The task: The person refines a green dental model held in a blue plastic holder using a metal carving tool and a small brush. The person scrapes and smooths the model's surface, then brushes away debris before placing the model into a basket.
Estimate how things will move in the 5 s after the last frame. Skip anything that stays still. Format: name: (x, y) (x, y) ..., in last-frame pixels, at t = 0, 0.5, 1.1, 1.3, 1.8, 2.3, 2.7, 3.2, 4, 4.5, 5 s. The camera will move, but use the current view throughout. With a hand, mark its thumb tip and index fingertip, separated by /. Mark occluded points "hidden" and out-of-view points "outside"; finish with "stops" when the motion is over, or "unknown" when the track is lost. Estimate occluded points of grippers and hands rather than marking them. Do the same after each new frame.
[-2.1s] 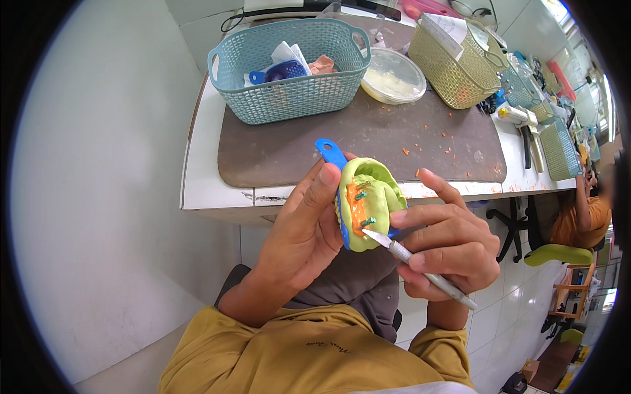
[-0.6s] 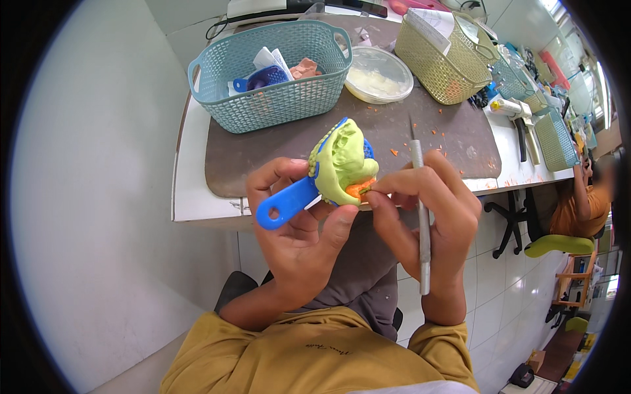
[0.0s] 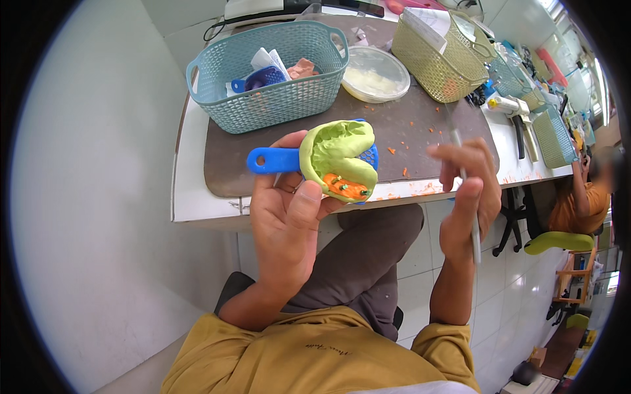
green dental impression in blue tray: (335, 161) (331, 168) (323, 167) (329, 162) (335, 155) (336, 156) (347, 152) (329, 144) (326, 143) (345, 160) (404, 155)
metal carving knife: (467, 189) (420, 232) (415, 229) (434, 210) (407, 192) (433, 186) (449, 222) (369, 243) (369, 244) (534, 165) (452, 120)
left hand: (315, 179)/(303, 133) (296, 176)/(300, 135) (262, 165)/(304, 145) (280, 168)/(307, 142) (301, 171)/(304, 137) (301, 168)/(306, 136) (314, 174)/(312, 132) (319, 180)/(296, 135) (317, 181)/(296, 136) (330, 171)/(327, 135) (389, 117)/(402, 121)
right hand: (443, 171)/(444, 153) (399, 225)/(415, 213) (397, 237)/(412, 219) (416, 210)/(429, 197) (399, 191)/(409, 192) (423, 197)/(430, 184) (442, 230)/(450, 218) (356, 247)/(373, 239) (366, 251)/(381, 242) (513, 150)/(520, 125) (471, 124)/(470, 113)

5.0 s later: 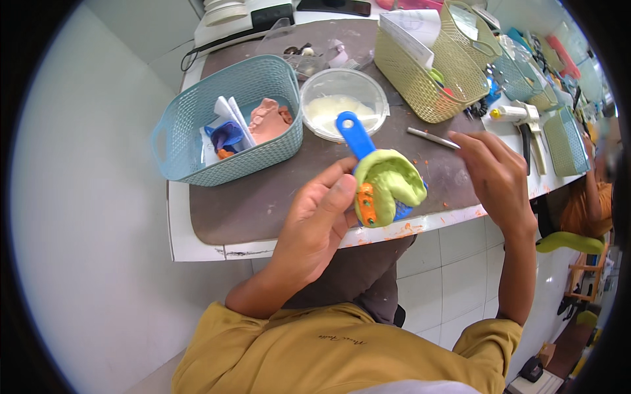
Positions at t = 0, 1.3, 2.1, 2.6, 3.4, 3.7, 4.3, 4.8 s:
green dental impression in blue tray: (386, 185) (445, 81) stops
left hand: (348, 173)/(376, 160) (277, 234)/(264, 202) (272, 235)/(267, 223) (276, 236)/(273, 222) (273, 241)/(272, 223) (274, 237)/(271, 220) stops
right hand: (462, 152)/(462, 138) (459, 28)/(453, 29) (349, 20)/outside (354, 16)/outside (357, 15)/outside (354, 17)/outside (355, 17)/outside (355, 17)/outside

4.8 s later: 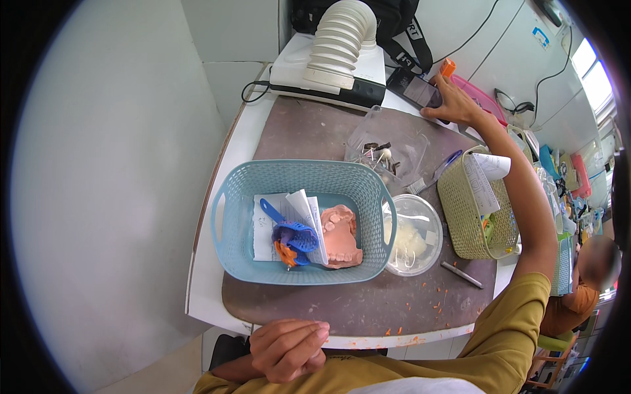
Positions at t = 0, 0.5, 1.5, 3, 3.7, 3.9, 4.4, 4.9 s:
green dental impression in blue tray: (487, 228) (487, 228) (487, 228) (496, 284) (455, 325) (452, 325) (396, 319) (363, 323)
white printed paper slip: (486, 177) (486, 177) (473, 158) (479, 183) stops
left hand: (318, 337)/(323, 328) (305, 339)/(308, 322) (324, 302)/(332, 284) (489, 318)/(501, 277) (461, 345)/(464, 307) (455, 342)/(457, 308) (397, 334)/(396, 298) (335, 324)/(369, 300)
right hand: (425, 112)/(434, 82) (456, 88)/(456, 74) (477, 200)/(485, 196) (531, 281)/(515, 284) (478, 319)/(471, 318) (483, 312)/(486, 305) (472, 167)/(472, 157) (442, 161)/(432, 150)

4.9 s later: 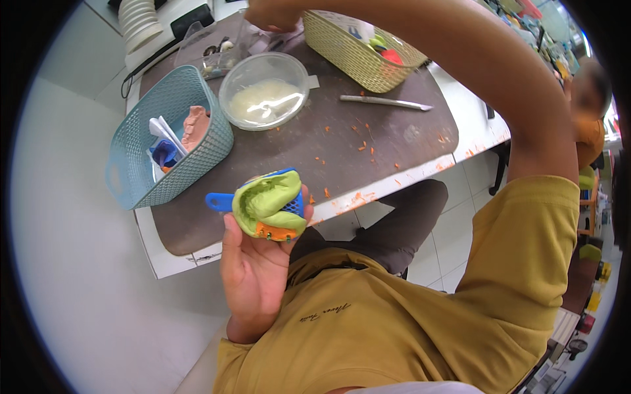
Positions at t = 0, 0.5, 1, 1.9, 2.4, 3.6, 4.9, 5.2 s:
green dental impression in blue tray: (268, 205) (261, 193) (312, 168) (304, 164) (299, 166) (291, 157) (283, 164) (283, 165)
metal carving knife: (386, 101) (386, 101) (386, 101) (386, 101) (386, 101) (386, 101) (371, 106) (386, 94)
clear and blue toothbrush: hidden hidden outside (358, 175) (388, 180) (348, 206) (375, 125) (375, 125)
left hand: (220, 217)/(256, 178) (216, 214)/(244, 178) (256, 177)/(298, 154) (268, 173)/(282, 139) (261, 173)/(283, 143) (269, 185)/(260, 144) (273, 220)/(244, 165) (270, 221)/(243, 167)
right hand: (290, 21)/(279, 20) (268, 16)/(264, 10) unknown

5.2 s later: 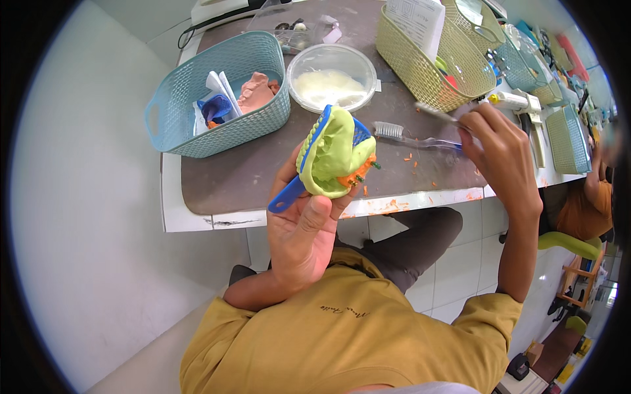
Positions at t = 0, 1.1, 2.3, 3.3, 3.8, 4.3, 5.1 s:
green dental impression in blue tray: (334, 154) hidden (362, 162) stops
metal carving knife: (452, 119) (414, 258) (415, 260) (419, 259) (420, 263) (422, 262) (431, 265)
right hand: (469, 131)/(471, 124) (385, 246)/(402, 239) (386, 249)/(402, 244) (391, 245)/(407, 244) (389, 251)/(406, 245) (394, 242)/(407, 246) (398, 244)/(416, 245)

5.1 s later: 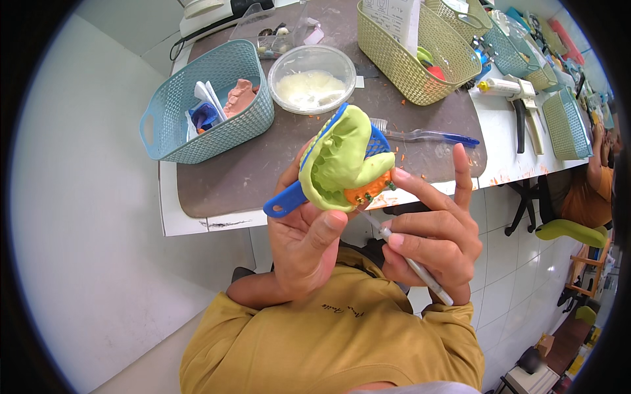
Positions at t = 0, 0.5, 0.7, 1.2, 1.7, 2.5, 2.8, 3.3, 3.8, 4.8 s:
green dental impression in blue tray: (341, 162) (338, 162) (340, 162) (340, 163) (345, 166) (348, 169) (326, 155) (324, 167) (339, 177) (346, 179)
metal carving knife: (408, 258) (401, 260) (404, 261) (403, 264) (409, 262) (433, 270) (435, 231) (421, 260) (384, 260) (385, 262)
left hand: (340, 216)/(311, 142) (340, 212)/(309, 147) (340, 214)/(309, 147) (340, 214)/(306, 146) (347, 222)/(307, 147) (340, 220)/(319, 148) (301, 194)/(310, 142) (272, 186)/(316, 155) (301, 204)/(324, 149) (314, 201)/(335, 155)
right hand: (382, 239)/(398, 239) (376, 241)/(392, 242) (378, 242)/(394, 242) (378, 246)/(397, 247) (385, 243)/(400, 247) (404, 252)/(427, 252) (413, 211)/(428, 206) (401, 250)/(426, 245) (354, 244)/(383, 243) (352, 248)/(382, 245)

